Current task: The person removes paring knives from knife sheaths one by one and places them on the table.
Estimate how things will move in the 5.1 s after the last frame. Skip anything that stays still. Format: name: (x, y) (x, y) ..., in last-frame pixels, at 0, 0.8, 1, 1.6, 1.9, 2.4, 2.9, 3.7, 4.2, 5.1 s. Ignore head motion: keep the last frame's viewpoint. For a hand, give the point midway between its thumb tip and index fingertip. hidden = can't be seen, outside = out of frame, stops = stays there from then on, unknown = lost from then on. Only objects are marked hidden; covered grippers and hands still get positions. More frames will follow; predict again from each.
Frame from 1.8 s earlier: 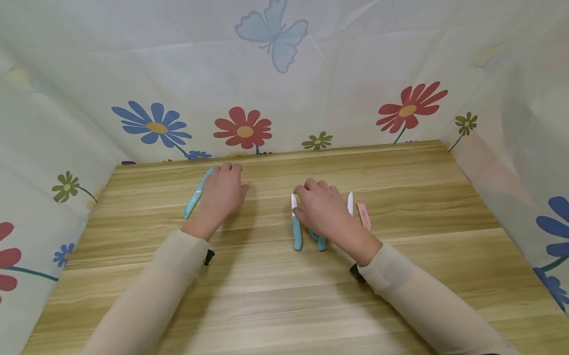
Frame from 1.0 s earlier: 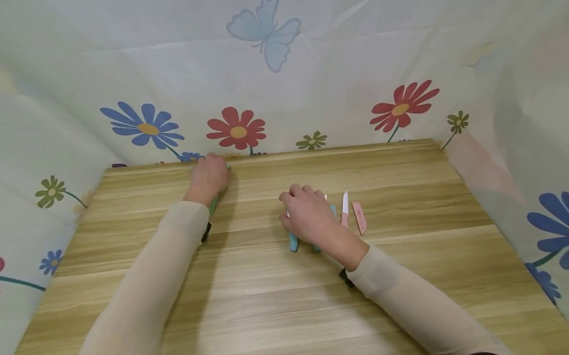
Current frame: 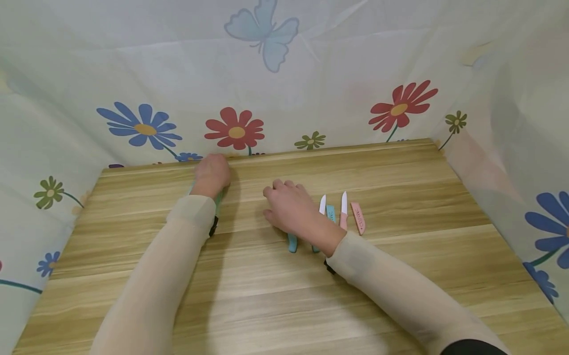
green-handled paring knife: hidden (233, 194) (234, 194) (236, 185) (242, 178) (256, 174) (268, 180) (284, 189) stops
green knife sheath: (219, 199) (238, 204) (238, 204) (244, 196) (254, 189) (272, 185) (288, 185) (305, 186) stops
left hand: (220, 175) (222, 179) (223, 179) (223, 172) (228, 166) (234, 159) (244, 170) (258, 185) (260, 188) (261, 179)
right hand: (261, 204) (240, 213) (241, 212) (248, 206) (258, 199) (276, 191) (290, 188) (307, 187) stops

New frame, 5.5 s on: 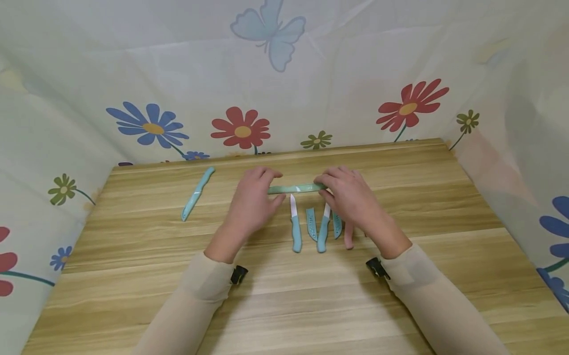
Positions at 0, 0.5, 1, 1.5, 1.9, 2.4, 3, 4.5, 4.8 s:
left hand: (278, 186) (283, 191) (283, 193) (284, 196) stops
right hand: (309, 189) (308, 189) (309, 190) (303, 192) (301, 196) stops

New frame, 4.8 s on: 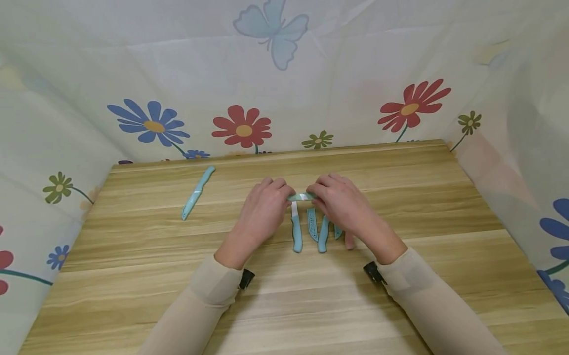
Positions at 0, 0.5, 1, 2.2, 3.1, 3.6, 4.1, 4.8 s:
green knife sheath: (310, 196) (311, 197) (312, 195) (313, 196) (315, 195) (317, 193) stops

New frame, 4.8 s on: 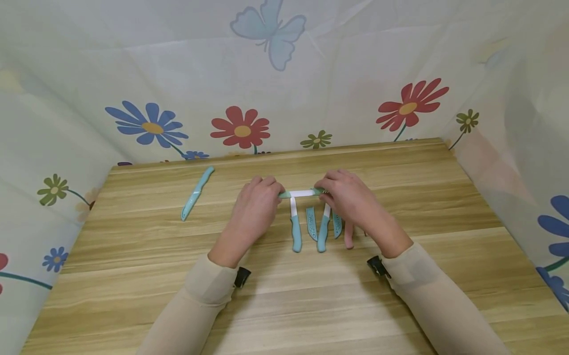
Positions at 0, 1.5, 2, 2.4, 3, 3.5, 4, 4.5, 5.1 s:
green-handled paring knife: (286, 194) (279, 193) (270, 194) (264, 202) (260, 205) (257, 212) (262, 217) (265, 218) (267, 221)
green knife sheath: (320, 191) (323, 188) (322, 190) (315, 194) (302, 199) (289, 205) (286, 229) (286, 237) (287, 237)
left hand: (276, 197) (271, 194) (263, 194) (258, 197) (254, 204) (255, 208) (259, 214) (261, 220) (263, 218)
right hand: (311, 193) (316, 190) (315, 191) (309, 196) (292, 197) (280, 203) (277, 214) stops

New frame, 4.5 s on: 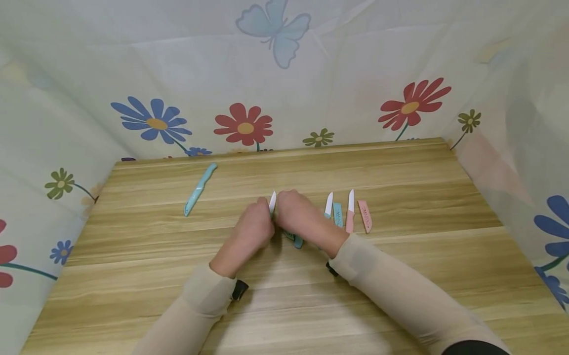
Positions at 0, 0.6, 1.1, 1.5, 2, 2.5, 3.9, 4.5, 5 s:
blue paring knife with sheath: (200, 188) (200, 188) (200, 188) (200, 188) (200, 188) (200, 188) (203, 188) (206, 192) (219, 195)
left hand: (263, 216) (265, 215) (268, 215) (266, 215) (257, 203) (235, 187) (208, 168) (208, 172) (205, 167)
right hand: (279, 217) (279, 215) (283, 213) (284, 214) (278, 208) (268, 203) (250, 208) (234, 205) (224, 216)

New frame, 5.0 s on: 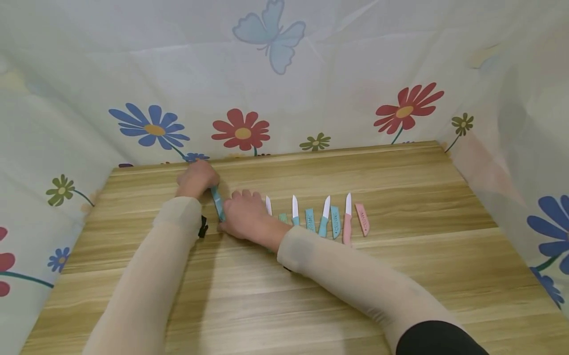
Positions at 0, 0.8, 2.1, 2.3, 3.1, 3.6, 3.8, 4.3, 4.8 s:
blue paring knife with sheath: (217, 199) (219, 196) (249, 184) (256, 186) (284, 193) (292, 194) stops
left hand: (203, 171) (206, 179) (225, 169) (230, 172) (254, 185) (262, 190) (263, 191) (265, 193) (263, 188)
right hand: (222, 221) (230, 216) (266, 195) (272, 195) (298, 196) (305, 193) stops

